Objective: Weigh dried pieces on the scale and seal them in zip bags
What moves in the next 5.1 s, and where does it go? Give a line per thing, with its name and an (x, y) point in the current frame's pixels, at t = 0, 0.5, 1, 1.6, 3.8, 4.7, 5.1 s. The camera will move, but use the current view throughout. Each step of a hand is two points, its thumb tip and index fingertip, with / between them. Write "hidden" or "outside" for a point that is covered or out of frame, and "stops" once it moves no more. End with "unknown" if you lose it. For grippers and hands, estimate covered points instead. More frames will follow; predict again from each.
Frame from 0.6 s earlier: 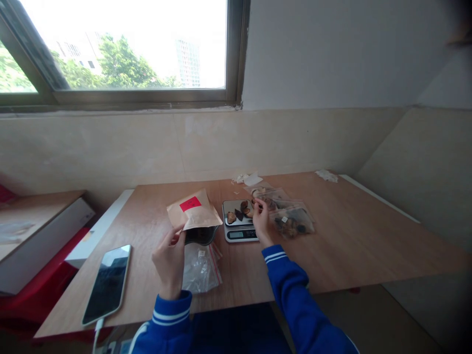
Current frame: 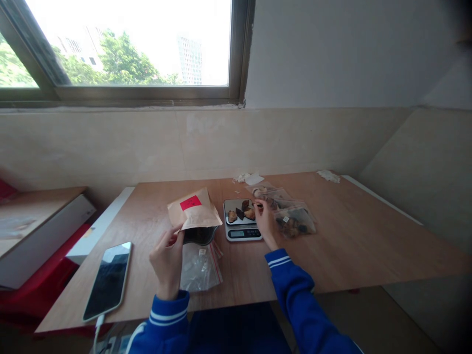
small tan dried peel piece: hidden hidden hidden hidden hidden (222, 229) (242, 213)
right hand: (256, 205)/(254, 202) (237, 203)/(235, 202) (251, 218)/(249, 212) (253, 217)/(250, 210) unknown

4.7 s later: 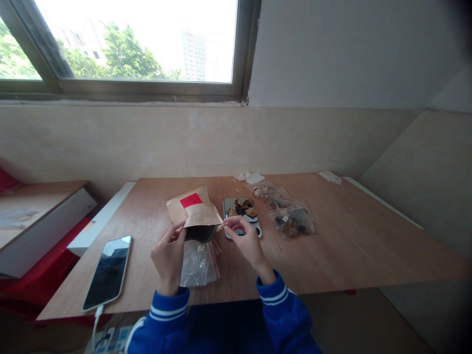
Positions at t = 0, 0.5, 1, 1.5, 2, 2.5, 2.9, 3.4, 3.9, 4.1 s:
small tan dried peel piece: (221, 226) (241, 211) (244, 215) stops
brown dried peel piece: hidden hidden hidden hidden hidden hidden (197, 231) (206, 229) (231, 200) (229, 203)
right hand: (227, 226)/(226, 221) (248, 217)/(240, 211) (247, 220)/(239, 214) (203, 244)/(191, 234) unknown

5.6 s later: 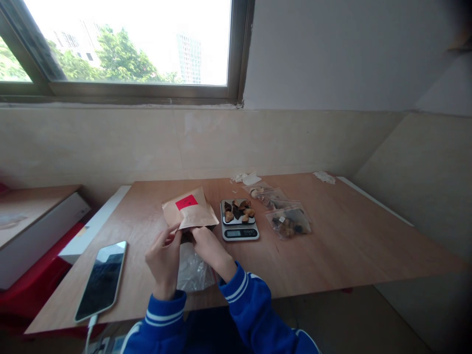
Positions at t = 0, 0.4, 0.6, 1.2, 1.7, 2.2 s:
dark dried peel piece: hidden (210, 235) (235, 221) (236, 216) stops
right hand: (195, 237)/(183, 235) (213, 238)/(209, 232) (238, 226)/(235, 216) (239, 219)/(234, 214) (257, 225)/(248, 222) (254, 232)/(245, 232)

